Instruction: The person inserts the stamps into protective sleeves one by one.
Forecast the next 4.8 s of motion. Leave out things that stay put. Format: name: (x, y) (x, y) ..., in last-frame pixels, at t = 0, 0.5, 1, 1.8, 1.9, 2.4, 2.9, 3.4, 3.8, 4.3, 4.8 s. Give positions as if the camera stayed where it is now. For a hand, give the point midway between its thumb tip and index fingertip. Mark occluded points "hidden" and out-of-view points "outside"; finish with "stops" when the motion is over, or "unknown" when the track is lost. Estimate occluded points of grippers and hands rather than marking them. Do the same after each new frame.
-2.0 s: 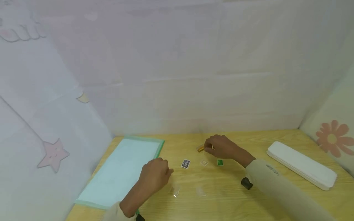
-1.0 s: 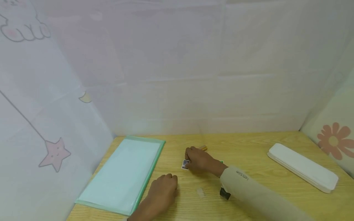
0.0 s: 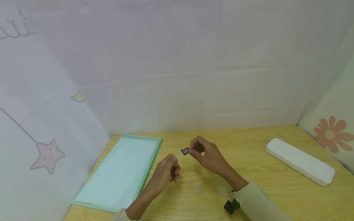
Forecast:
dark purple stamp with white border: (185, 151) (187, 147) (185, 148) (182, 152) (182, 152) (182, 151) (182, 151) (182, 151) (182, 152) (181, 152) (177, 154)
left hand: (173, 163) (175, 157) (175, 157) (171, 155) (171, 155) (171, 156) (171, 155) (170, 154) (172, 154) (173, 156) (175, 157)

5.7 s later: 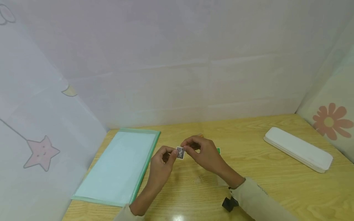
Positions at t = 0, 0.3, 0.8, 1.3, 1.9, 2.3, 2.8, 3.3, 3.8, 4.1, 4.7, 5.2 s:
dark purple stamp with white border: (180, 153) (180, 163) (175, 166) (172, 170) hidden hidden hidden hidden hidden hidden hidden hidden
pale yellow stamp: hidden hidden (202, 152) (202, 152) (203, 152) (203, 153) (204, 152) (204, 150) (196, 151) (196, 152) (194, 153) (195, 155)
small clear stamp sleeve: (180, 153) (180, 163) (175, 166) (172, 170) hidden hidden hidden hidden hidden hidden hidden hidden
small clear stamp sleeve: (198, 180) (198, 180) (198, 180) (201, 181) (201, 176) (201, 172) (199, 167) (197, 161) (195, 156) stops
left hand: (173, 152) (173, 160) (174, 171) (197, 183) (196, 176) (196, 172) (193, 161) (192, 162) (190, 160) stops
right hand: (178, 148) (187, 145) (202, 146) (198, 150) (198, 155) (198, 152) (199, 154) (198, 147) (195, 150) (194, 152) stops

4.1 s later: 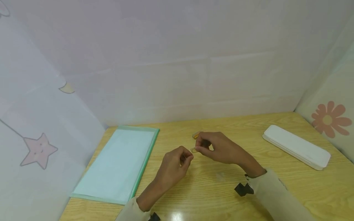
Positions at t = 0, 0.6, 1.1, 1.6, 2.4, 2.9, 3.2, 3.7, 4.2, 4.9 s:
small clear stamp sleeve: (193, 153) (192, 153) (193, 154) (195, 154) (195, 155) (194, 155) (192, 151) (191, 147) (190, 146) (190, 153)
left hand: (188, 158) (187, 158) (188, 158) (188, 158) (188, 158) (189, 158) (188, 156) (185, 151) (183, 149) (186, 155)

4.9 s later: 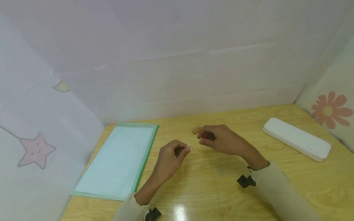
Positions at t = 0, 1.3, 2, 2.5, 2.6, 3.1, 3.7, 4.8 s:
pale yellow stamp: (189, 149) (192, 167) stops
green stamp: hidden (216, 143) (216, 144) (217, 143) (216, 141) (203, 135) (200, 134) (202, 132)
small clear stamp sleeve: (189, 149) (192, 167) stops
small clear stamp sleeve: (222, 171) (223, 171) hidden hidden hidden (201, 140) (202, 138) (200, 137)
left hand: (185, 151) (216, 175) (211, 155) (204, 150) (203, 149) (196, 142) stops
right hand: (196, 141) (211, 143) (211, 144) (211, 142) (211, 140) (202, 133) stops

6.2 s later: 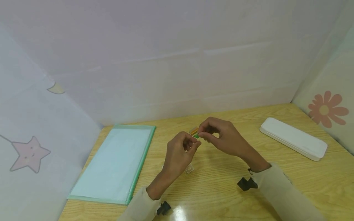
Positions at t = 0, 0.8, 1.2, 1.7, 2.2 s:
green stamp: (196, 136) (197, 137) (196, 138) (194, 137) (197, 143)

